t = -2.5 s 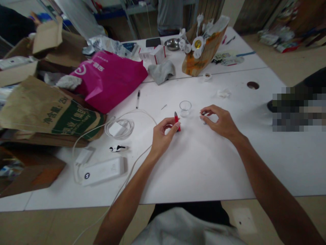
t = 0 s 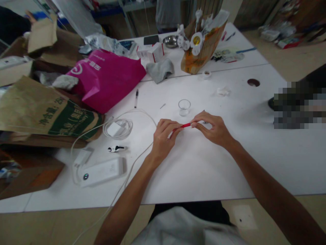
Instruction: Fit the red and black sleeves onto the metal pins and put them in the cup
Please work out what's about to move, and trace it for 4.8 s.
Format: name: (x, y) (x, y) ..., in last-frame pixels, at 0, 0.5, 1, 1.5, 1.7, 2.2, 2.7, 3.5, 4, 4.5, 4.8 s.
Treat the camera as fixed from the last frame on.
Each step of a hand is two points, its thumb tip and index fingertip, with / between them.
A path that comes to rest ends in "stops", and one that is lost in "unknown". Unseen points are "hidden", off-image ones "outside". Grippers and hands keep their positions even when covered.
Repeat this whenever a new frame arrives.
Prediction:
left hand: (183, 129)/(184, 127) (182, 128)/(183, 125) (183, 128)/(185, 126) (183, 129)/(184, 125) (181, 128)/(185, 123) (179, 128)/(185, 123) (183, 129)/(184, 125) (184, 128)/(187, 127) (185, 127)/(187, 133) stops

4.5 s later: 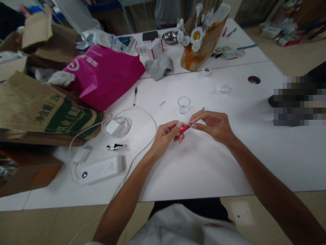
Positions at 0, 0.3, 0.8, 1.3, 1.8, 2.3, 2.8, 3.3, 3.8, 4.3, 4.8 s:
red plastic sleeve: (185, 128) (186, 127) (187, 128) (187, 127) (188, 128) (187, 128) (187, 131) (187, 132) (186, 134) (185, 134) (170, 122)
small metal pin clip: (191, 124) (191, 123) (191, 123) (191, 124) (191, 124) (190, 125) (189, 125) (189, 124) (189, 124) (189, 124) (204, 110)
left hand: (183, 123)/(187, 130) (185, 124)/(187, 130) (188, 128)/(191, 129) (192, 133)/(189, 129) (194, 134)/(189, 129) (194, 132)/(190, 130) (189, 128)/(192, 134) (189, 127)/(190, 129) (192, 129)/(191, 130) (190, 127)/(192, 128) (173, 114)/(174, 114)
right hand: (190, 128)/(192, 123) (191, 126)/(192, 121) (190, 127)/(190, 122) (190, 128)/(190, 123) (189, 131)/(190, 125) (188, 131)/(190, 126) (191, 128)/(190, 124) (190, 128)/(188, 124) (187, 131)/(184, 126) (190, 128)/(187, 122) (204, 113)/(205, 112)

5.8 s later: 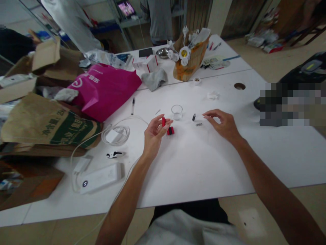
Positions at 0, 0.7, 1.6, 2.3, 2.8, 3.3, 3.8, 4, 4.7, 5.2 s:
red plastic sleeve: (164, 122) (175, 129) stops
small metal pin clip: (204, 115) (204, 117) (203, 121) (202, 123) stops
left hand: (170, 125)/(165, 116) (183, 137)/(176, 125) stops
right hand: (205, 117)/(204, 116) (205, 119)/(205, 118) (204, 121)/(205, 120) (203, 121)/(205, 119) (203, 122)/(201, 121) (202, 125)/(199, 123) stops

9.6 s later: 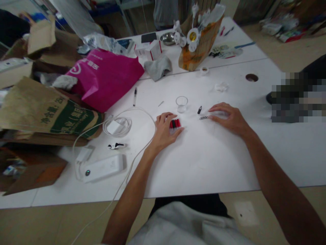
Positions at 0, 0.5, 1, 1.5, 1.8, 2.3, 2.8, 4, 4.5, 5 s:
black plastic sleeve: (199, 111) (199, 111) (199, 111) (199, 111) (199, 111) (199, 110) (199, 110) (186, 127) (189, 122) (190, 127)
small metal pin clip: (201, 108) (201, 108) (201, 108) (201, 108) (201, 108) (200, 107) (201, 107) (188, 125) (192, 120) (195, 127)
left hand: (182, 129)/(177, 117) (161, 114)/(159, 112) (158, 119)/(154, 118) (155, 115)/(153, 114) (155, 114)/(152, 115) (157, 114)/(155, 116) (161, 115)/(158, 116) (189, 129)/(187, 128) (191, 130)/(188, 127) (194, 132)/(191, 129)
right hand: (208, 117)/(209, 113) (222, 104)/(228, 102) (223, 107)/(227, 105) (213, 107)/(215, 107) (199, 109)/(202, 106) (199, 110)/(200, 109) (201, 110)/(201, 110) (188, 126)/(191, 123) (194, 126)/(198, 123) (192, 128)/(201, 131)

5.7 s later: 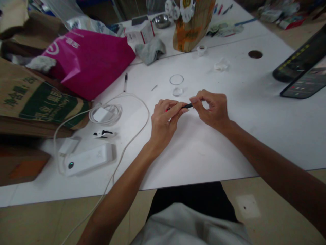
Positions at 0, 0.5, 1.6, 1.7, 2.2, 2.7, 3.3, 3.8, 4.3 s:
black plastic sleeve: (187, 106) (185, 104) (184, 103) (184, 103) (186, 103) (183, 101) (173, 97) (169, 96) (176, 103)
small metal pin clip: (193, 104) (189, 102) (188, 97) (188, 97) (188, 97) (189, 94) (193, 87) (207, 78) (212, 83)
left hand: (188, 109)/(188, 105) (183, 104)/(185, 108) (188, 107)/(186, 104) (188, 108)/(186, 105) (190, 108)/(188, 99) (189, 105)/(185, 95) (181, 99)/(174, 92) (181, 102)/(168, 89) (183, 110)/(176, 97)
right hand: (188, 101)/(197, 108) (185, 107)/(190, 104) (184, 103)/(188, 91) (185, 103)/(188, 92) (186, 101)/(186, 92) (187, 97)/(188, 91) (191, 90)/(195, 87) (203, 83)/(208, 77) (212, 87)/(215, 85)

